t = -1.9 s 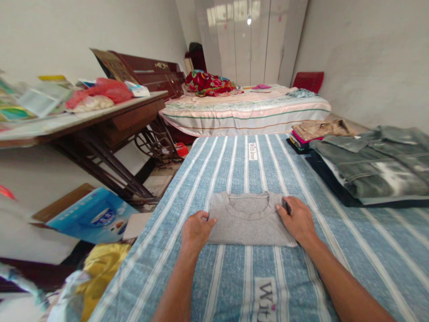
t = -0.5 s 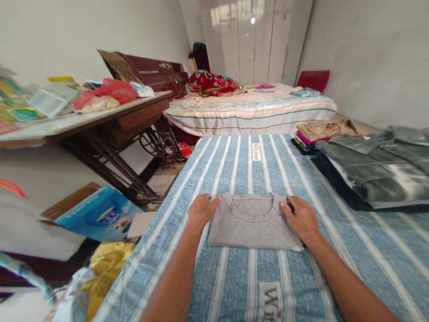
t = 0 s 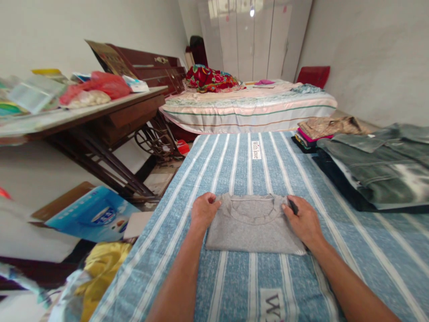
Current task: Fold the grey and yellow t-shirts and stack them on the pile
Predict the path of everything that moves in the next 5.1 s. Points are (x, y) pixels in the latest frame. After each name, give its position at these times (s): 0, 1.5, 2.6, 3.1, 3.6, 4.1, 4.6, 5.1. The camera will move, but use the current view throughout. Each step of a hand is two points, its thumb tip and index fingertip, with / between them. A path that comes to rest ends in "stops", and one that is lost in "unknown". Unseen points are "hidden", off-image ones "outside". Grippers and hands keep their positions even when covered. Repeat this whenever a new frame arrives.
left hand: (219, 202)/(216, 203) (217, 209)/(221, 206) (216, 214)/(220, 213) stops
right hand: (285, 205)/(285, 199) (289, 211)/(282, 206) (288, 212)/(282, 208) (287, 209)/(284, 197) (285, 207)/(285, 201) (285, 218)/(279, 217) (284, 231)/(277, 233) (285, 235)/(283, 238)

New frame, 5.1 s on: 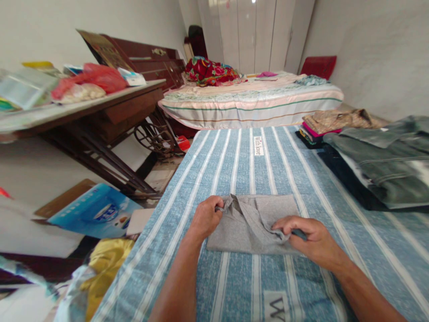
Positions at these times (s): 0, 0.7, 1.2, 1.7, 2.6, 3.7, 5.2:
left hand: (217, 213)/(222, 211) (216, 203)/(217, 194) (211, 215)/(210, 212) (213, 236)/(210, 245) (213, 238)/(209, 252) (215, 240)/(209, 253) (214, 241)/(211, 245)
right hand: (290, 237)/(287, 240) (294, 209)/(299, 196) (295, 211)/(299, 197) (302, 224)/(305, 208) (302, 235)/(303, 223) (302, 240)/(301, 227) (302, 244)/(299, 227)

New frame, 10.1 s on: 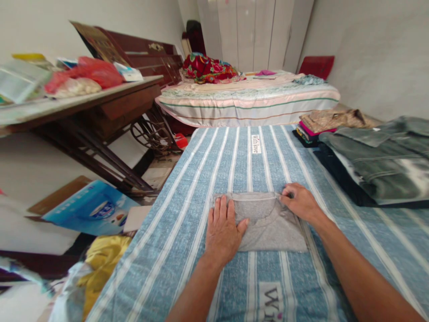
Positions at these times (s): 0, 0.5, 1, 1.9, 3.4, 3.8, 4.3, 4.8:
right hand: (282, 196)/(284, 200) (284, 194)/(285, 198) (285, 193)/(286, 197) (262, 234)/(269, 208) (256, 220)/(262, 196) unknown

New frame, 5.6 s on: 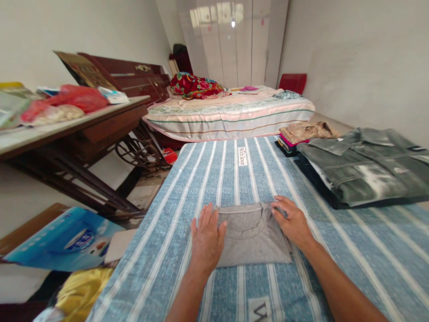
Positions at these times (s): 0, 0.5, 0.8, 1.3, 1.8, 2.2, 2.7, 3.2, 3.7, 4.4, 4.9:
grey t-shirt: (245, 235) (238, 237) (236, 237) (236, 237) (235, 237) (235, 236) (241, 235) stops
left hand: (223, 223)/(220, 213) (266, 215)/(268, 207) (263, 214)/(266, 205) (263, 214)/(265, 205) (262, 214)/(264, 204) (261, 213)/(264, 204) (251, 203)/(252, 195) (197, 221)/(194, 223) (203, 226)/(199, 230) (203, 228)/(200, 228) (203, 227)/(200, 226)
right hand: (274, 209)/(269, 206) (272, 224)/(269, 207) (272, 228)/(269, 206) (269, 224)/(269, 205) (268, 227)/(269, 204) (267, 225)/(268, 204) (269, 220)/(269, 204) (281, 207)/(280, 208) (275, 218)/(281, 228) (283, 245)/(287, 247) (284, 245)/(287, 252)

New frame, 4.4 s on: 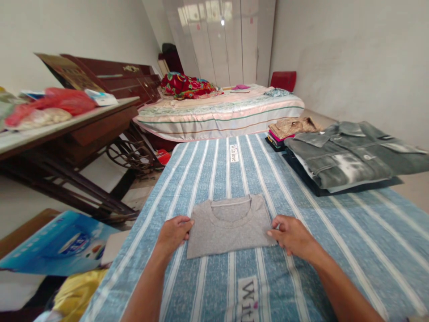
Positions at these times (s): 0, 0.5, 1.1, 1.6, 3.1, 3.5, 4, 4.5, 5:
left hand: (194, 221)/(192, 222) (195, 220)/(192, 221) (194, 221)/(192, 221) (193, 221)/(191, 221) (244, 202)/(248, 196) (254, 197)/(256, 197) (258, 200)/(259, 199) (248, 208)/(251, 205) (233, 219)/(229, 205)
right hand: (269, 232)/(273, 233) (270, 232)/(273, 237) (269, 232)/(278, 241) (267, 233)/(273, 239) (265, 232)/(272, 240) (265, 231)/(273, 240) (265, 231)/(273, 241) stops

